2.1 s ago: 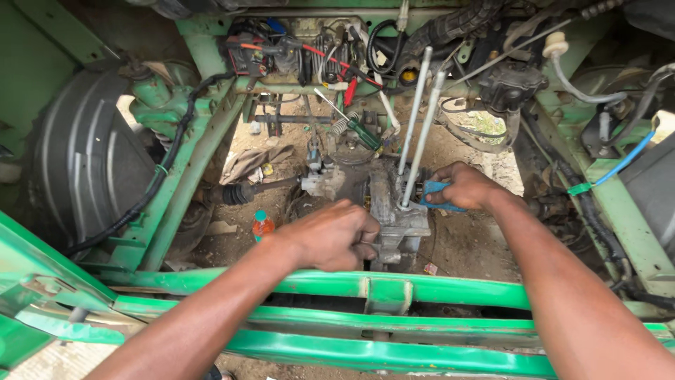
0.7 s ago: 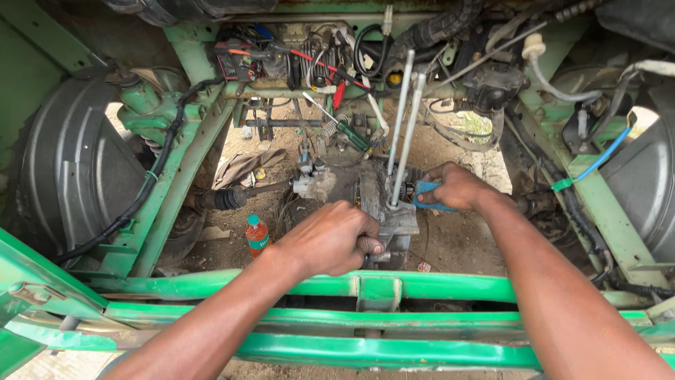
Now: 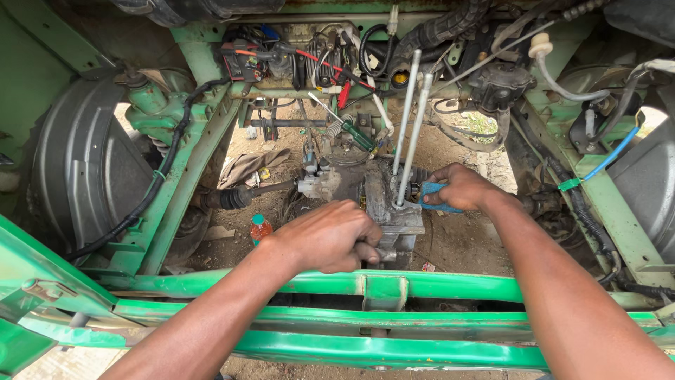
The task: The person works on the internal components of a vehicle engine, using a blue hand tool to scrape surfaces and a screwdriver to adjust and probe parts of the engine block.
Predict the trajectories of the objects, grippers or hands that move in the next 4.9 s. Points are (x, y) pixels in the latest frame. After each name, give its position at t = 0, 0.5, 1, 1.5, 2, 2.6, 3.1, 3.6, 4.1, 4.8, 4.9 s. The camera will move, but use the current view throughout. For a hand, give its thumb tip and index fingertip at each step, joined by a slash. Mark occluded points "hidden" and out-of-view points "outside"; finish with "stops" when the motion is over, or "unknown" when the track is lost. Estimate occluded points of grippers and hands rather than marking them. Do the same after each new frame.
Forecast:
blue abrasive sheet: (433, 196) (434, 199) (399, 227) (372, 249) (417, 234) (383, 232) (373, 235) (380, 233) (365, 240) (382, 237) (368, 237)
small metal scraper blade: hidden hidden (334, 200) (338, 203) (337, 207) (367, 211) (359, 214) (362, 216) (350, 213) (367, 214) (350, 212)
left hand: (361, 254)/(355, 255) (309, 233)/(318, 217) (343, 210)/(339, 200) (346, 218)/(339, 200) (345, 219)/(340, 215) (369, 239)/(360, 222) (369, 243)/(349, 227) (368, 240)/(353, 218) (361, 245)/(341, 220) (381, 246)/(347, 228) (372, 244)/(343, 212)
right hand: (425, 203)/(428, 191) (426, 205)/(428, 192) (383, 236)/(387, 221) (375, 254)/(375, 235) (401, 242)/(407, 227) (382, 241)/(390, 226) (372, 244)/(387, 235) (380, 243)/(390, 232) (372, 242)/(377, 232) (375, 243)/(392, 231) (370, 246)/(386, 233)

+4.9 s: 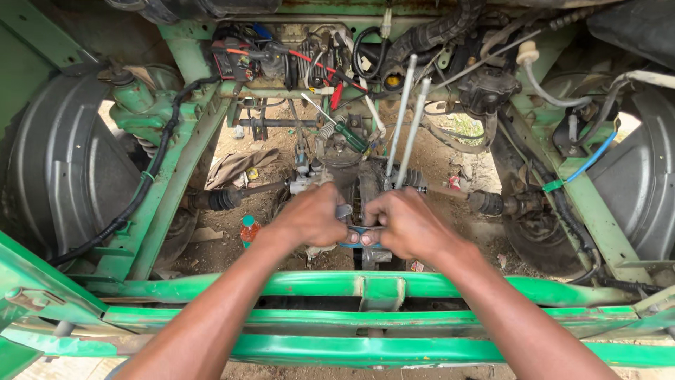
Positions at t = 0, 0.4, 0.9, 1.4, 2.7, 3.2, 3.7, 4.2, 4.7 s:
blue abrasive sheet: (362, 236) (365, 238) (375, 232) (394, 233) (377, 207) (369, 226) (420, 223) (424, 211) (363, 211)
small metal scraper blade: (344, 211) (350, 213) (359, 215) (375, 214) (333, 187) (325, 186) (322, 192) stops
left hand: (366, 243)/(337, 211) (362, 250)/(335, 227) (373, 244)/(349, 229) (380, 236)/(373, 213) (356, 203)/(321, 185) (348, 198)/(323, 187) (345, 206)/(321, 187) (343, 209)/(325, 188) (342, 215)/(324, 185)
right hand: (365, 245)/(379, 231) (373, 245)/(384, 232) (383, 243)/(395, 238) (414, 239)/(421, 227) (380, 216)/(389, 210) (377, 221)/(389, 212) (420, 231)/(422, 210) (427, 212)/(433, 205) (361, 210)/(353, 202)

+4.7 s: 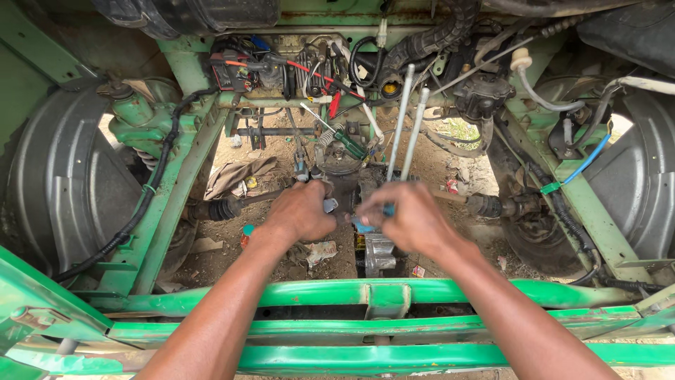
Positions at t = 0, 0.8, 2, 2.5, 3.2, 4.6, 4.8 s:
blue abrasive sheet: (368, 220) (409, 207) (452, 221) (426, 222) (392, 224) (448, 188) (390, 174)
small metal scraper blade: (329, 205) (325, 204) (328, 204) (326, 203) (331, 205) (335, 196) (337, 192)
left hand: (347, 223)/(328, 194) (346, 219)/(327, 202) (320, 208)/(326, 198) (321, 210)/(326, 201) (319, 216)/(331, 198) (323, 200)/(327, 188) (320, 197)/(329, 183)
right hand: (366, 219)/(358, 210) (405, 208)/(404, 194) (463, 220)/(433, 211) (454, 219)/(423, 219) (419, 222)/(398, 215) (445, 188)/(452, 177) (404, 178)/(404, 170)

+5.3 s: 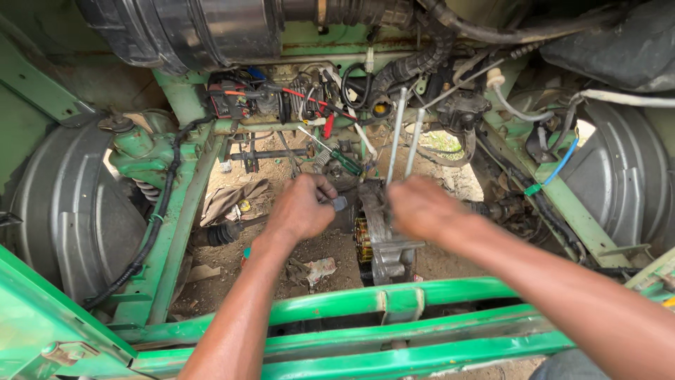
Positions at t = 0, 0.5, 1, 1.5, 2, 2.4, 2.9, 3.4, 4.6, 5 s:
blue abrasive sheet: (393, 206) (397, 218) (399, 222) (391, 222) (392, 223) (392, 224) (396, 216) (403, 221) (432, 207) (429, 201)
small metal scraper blade: (337, 203) (339, 202) (337, 207) (337, 213) (335, 216) (337, 218) (336, 216) (336, 216) (362, 217) (361, 213)
left hand: (329, 206)/(331, 198) (330, 208)/(332, 199) (331, 210)/(330, 202) (328, 217)/(330, 205) (324, 221)/(331, 208) (332, 222)/(329, 211) (329, 220)/(330, 209) (332, 221)/(329, 211) (348, 217)/(353, 213) (352, 206)/(343, 209)
right hand: (402, 211)/(401, 211) (407, 208)/(402, 207) (409, 214)/(402, 214) (407, 213)/(397, 210) (406, 218)/(394, 208) (405, 217)/(388, 211) (401, 223)/(392, 217) (397, 224)/(402, 220) (432, 207)/(439, 202) (430, 205)/(438, 196)

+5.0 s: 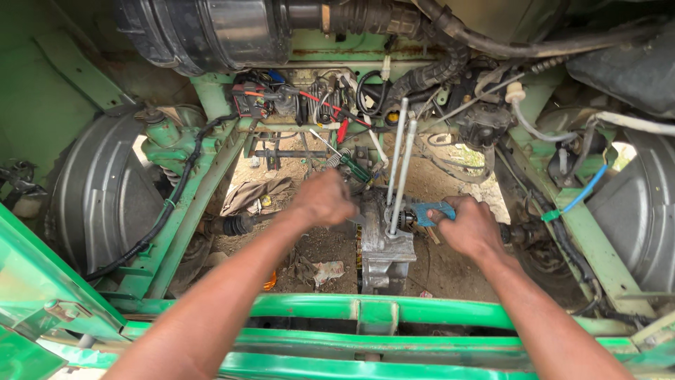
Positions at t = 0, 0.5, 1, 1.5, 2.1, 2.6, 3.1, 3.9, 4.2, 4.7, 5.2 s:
blue abrasive sheet: (431, 213) (430, 210) (428, 213) (430, 214) (428, 214) (429, 217) (423, 218) (419, 241) stops
small metal scraper blade: (358, 220) (357, 212) (353, 192) (373, 220) (372, 224) (360, 201) (364, 215) (367, 229) (367, 222) (369, 224) (368, 200)
left hand: (349, 212)/(340, 214) (360, 208)/(341, 204) (358, 194)/(348, 193) (371, 208)/(352, 209) (372, 216)/(345, 210) (362, 201)/(346, 201) (366, 211)/(352, 207) (369, 220)/(346, 219) (365, 211)/(353, 213) (372, 212)/(347, 212) (370, 199)/(349, 197)
right hand: (431, 217)/(443, 208) (430, 214)/(436, 210) (428, 215)/(437, 206) (427, 216)/(439, 204) (426, 217)/(437, 207) (427, 220)/(437, 210) (423, 224)/(434, 214) (424, 246)/(437, 235) (427, 246)/(438, 240) (423, 246)/(438, 232) (424, 245)/(437, 230)

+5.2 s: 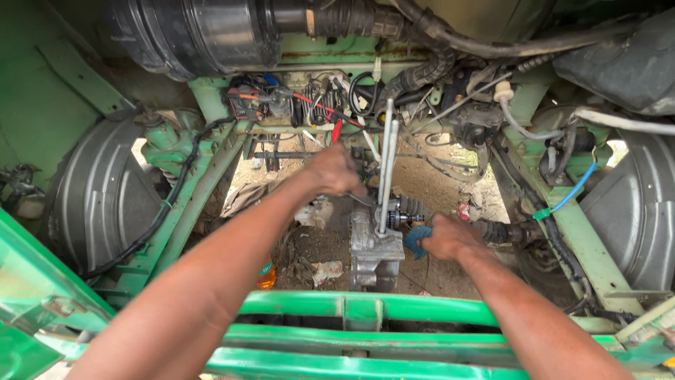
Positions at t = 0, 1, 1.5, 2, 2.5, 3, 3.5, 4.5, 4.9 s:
small metal scraper blade: (363, 201) (328, 226) (330, 207) (347, 202) (339, 224) (343, 208) (345, 214) (351, 207) (355, 211)
left hand: (364, 200)/(344, 198) (333, 217)/(320, 203) (338, 207)/(321, 209) (345, 197)/(333, 204) (341, 218)/(333, 223) (338, 215)/(335, 212) (327, 215)/(332, 216) (328, 214)/(334, 210) (322, 214)/(335, 212)

